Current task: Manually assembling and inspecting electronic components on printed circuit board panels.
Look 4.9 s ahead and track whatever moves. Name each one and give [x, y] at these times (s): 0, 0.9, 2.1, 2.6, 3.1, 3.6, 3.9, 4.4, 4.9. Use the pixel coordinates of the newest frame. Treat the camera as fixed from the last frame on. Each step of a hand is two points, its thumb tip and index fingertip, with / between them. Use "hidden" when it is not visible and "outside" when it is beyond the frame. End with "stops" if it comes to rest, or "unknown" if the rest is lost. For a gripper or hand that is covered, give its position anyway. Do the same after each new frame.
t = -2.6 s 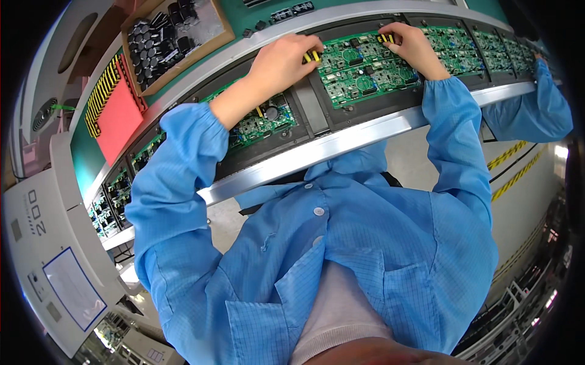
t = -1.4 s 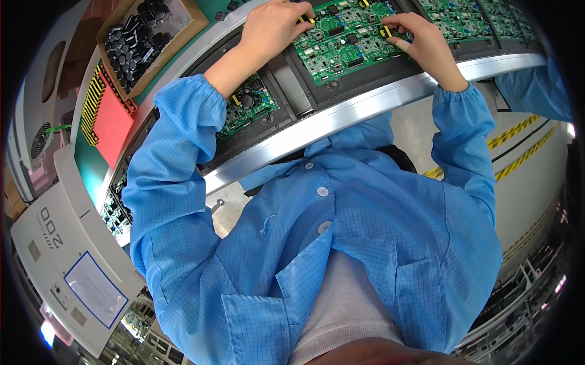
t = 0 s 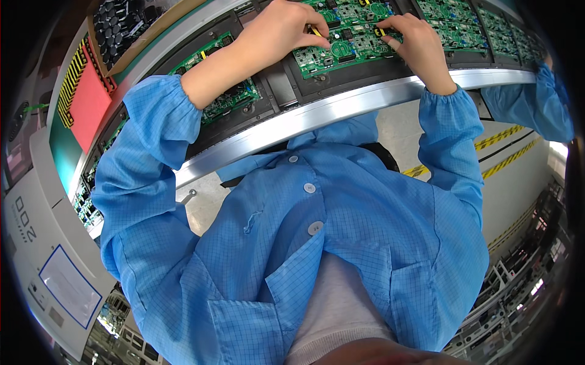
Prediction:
yellow and black component: [315, 32] [283, 58] stops
yellow and black component: [378, 32] [341, 41] stops
black cylindrical capacitor: hidden hidden hidden [239, 21] [285, 24] [285, 26] [278, 26] stops
black cylindrical capacitor: hidden hidden hidden outside [356, 12] [350, 10] [360, 11] [353, 10] [349, 10]
left hand: [327, 44]/[319, 36] [296, 46]/[307, 35] [133, 16]/[133, 9] [265, 26]/[268, 6] [295, 36]/[304, 17] [287, 37]/[299, 21] [255, 12]/outside [153, 3]/outside outside
right hand: [386, 36]/[381, 23] [415, 37]/[415, 30] outside outside [358, 18]/[352, 3] [341, 15]/[345, 1] [351, 15]/[359, 4] [347, 15]/[352, 2] [298, 7]/outside

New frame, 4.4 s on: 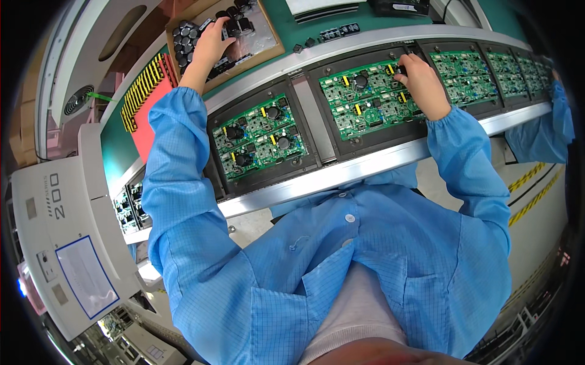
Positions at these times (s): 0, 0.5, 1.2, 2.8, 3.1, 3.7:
black cylindrical capacitor: hidden [297, 35] [362, 101] hidden [367, 112] hidden
black cylindrical capacitor: hidden hidden [421, 100] [411, 104] stops
left hand: [232, 37]/[227, 19] [299, 47]/[294, 27] [362, 113]/[365, 93] [364, 112]/[373, 105] [362, 118]/[369, 104] [357, 118]/[365, 107]
right hand: [399, 74]/[403, 62] [373, 69]/[361, 34] [423, 105]/[419, 89] [413, 108]/[408, 92] [419, 87]/[415, 68] outside

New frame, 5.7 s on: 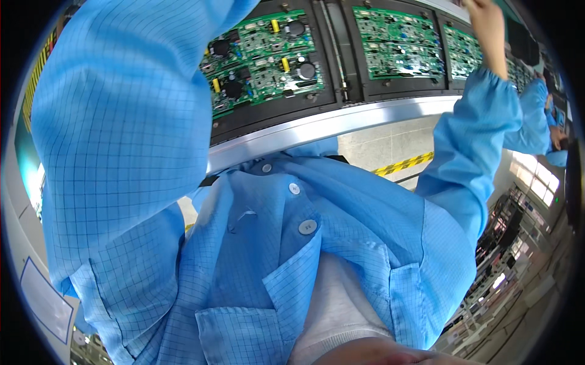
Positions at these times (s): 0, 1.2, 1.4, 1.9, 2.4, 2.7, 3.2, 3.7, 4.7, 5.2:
left hand: outside [370, 21]/[370, 15] [369, 25]/[369, 19] [377, 53]/[378, 49] [370, 49]/[377, 51] [368, 47]/[377, 52] [370, 47]/[372, 49] [374, 49]/[390, 55] unknown
right hand: outside [430, 60]/[432, 56] stops

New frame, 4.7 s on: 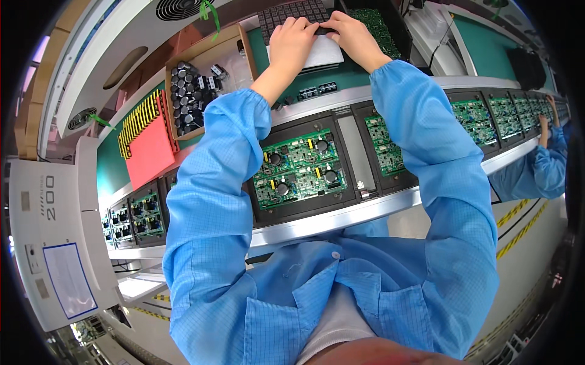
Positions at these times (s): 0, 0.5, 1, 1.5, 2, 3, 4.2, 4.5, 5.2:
small black box component: hidden [441, 79] [437, 106] [447, 115] [443, 132] hidden hidden hidden hidden
yellow and black component: hidden hidden hidden hidden hidden hidden [120, 172] [171, 127] [366, 127]
yellow and black component: hidden hidden hidden hidden hidden hidden [122, 175] [173, 139] [360, 126]
yellow and black component: hidden hidden hidden hidden hidden hidden [124, 141] [196, 70] [445, 107]
left hand: [314, 37]/[317, 23] [373, 86]/[378, 76] [399, 112]/[404, 106] [399, 110]/[402, 104] [409, 140]/[414, 135] [165, 129]/[165, 120] [119, 178]/[116, 173] [164, 133]/[167, 123] [365, 131]/[367, 123]
right hand: [329, 34]/[322, 22] [443, 82]/[442, 72] [438, 110]/[435, 102] [449, 121]/[447, 111] [447, 135]/[444, 129] [421, 118]/[418, 112] [126, 144]/[124, 133] [198, 62]/[188, 58] [448, 115]/[444, 105]

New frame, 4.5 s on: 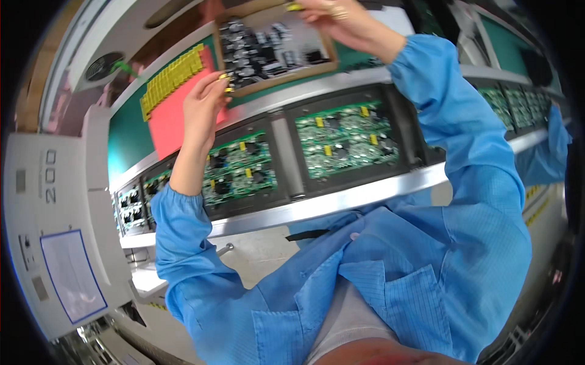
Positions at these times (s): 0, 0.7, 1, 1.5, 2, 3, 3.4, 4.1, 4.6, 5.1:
yellow and black component: [224, 78] [418, 100] [420, 103] [429, 109] [427, 100] stops
yellow and black component: [228, 89] [418, 98] [423, 103] [430, 113] [438, 123] stops
yellow and black component: [292, 7] [479, 91] [458, 97] stops
yellow and black component: hidden [478, 97] [467, 100] [464, 98] [464, 122] stops
left hand: [220, 80]/[219, 73] [419, 104]/[420, 97] [419, 107]/[420, 100] [435, 120]/[434, 112] [434, 129]/[436, 122] [430, 133]/[432, 126] [428, 132]/[431, 125] [376, 87]/[386, 81] [293, 43]/[292, 19] [312, 23]/[311, 8]
right hand: outside [482, 97]/[478, 89] [463, 104]/[460, 94] [455, 98]/[453, 89] [463, 128]/[461, 116] [476, 133]/[477, 127] [481, 133]/[481, 128] [483, 133]/[482, 130] [485, 129]/[484, 127] [485, 128]/[486, 125]

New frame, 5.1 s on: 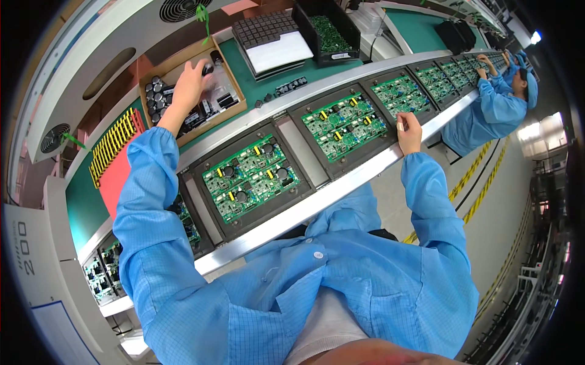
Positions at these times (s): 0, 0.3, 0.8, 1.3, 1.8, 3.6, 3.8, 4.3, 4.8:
black cylindrical capacitor: [207, 69] [281, 94] [363, 96] [363, 102] [362, 103] hidden [362, 103] stops
black cylindrical capacitor: hidden hidden [306, 128] [331, 109] [335, 113] hidden [332, 115] stops
black cylindrical capacitor: hidden hidden hidden hidden hidden [233, 100] [241, 96] [307, 117] [342, 139]
black cylindrical capacitor: hidden hidden hidden hidden hidden [219, 70] [296, 57] [383, 121] [375, 123]
left hand: [209, 75]/[206, 61] [286, 103]/[286, 88] [325, 132]/[309, 131] [333, 115]/[335, 104] [329, 123]/[337, 111] [252, 102]/[245, 95] [249, 102]/[239, 94] [317, 124]/[309, 108] [342, 146]/[345, 133]
right hand: [398, 117]/[398, 114] [317, 116]/[309, 85] [366, 102]/[358, 93] [364, 107]/[358, 98] [360, 108]/[356, 97] [227, 73]/[219, 68] [304, 62]/[294, 54] [388, 127]/[382, 115] [374, 127]/[371, 116]

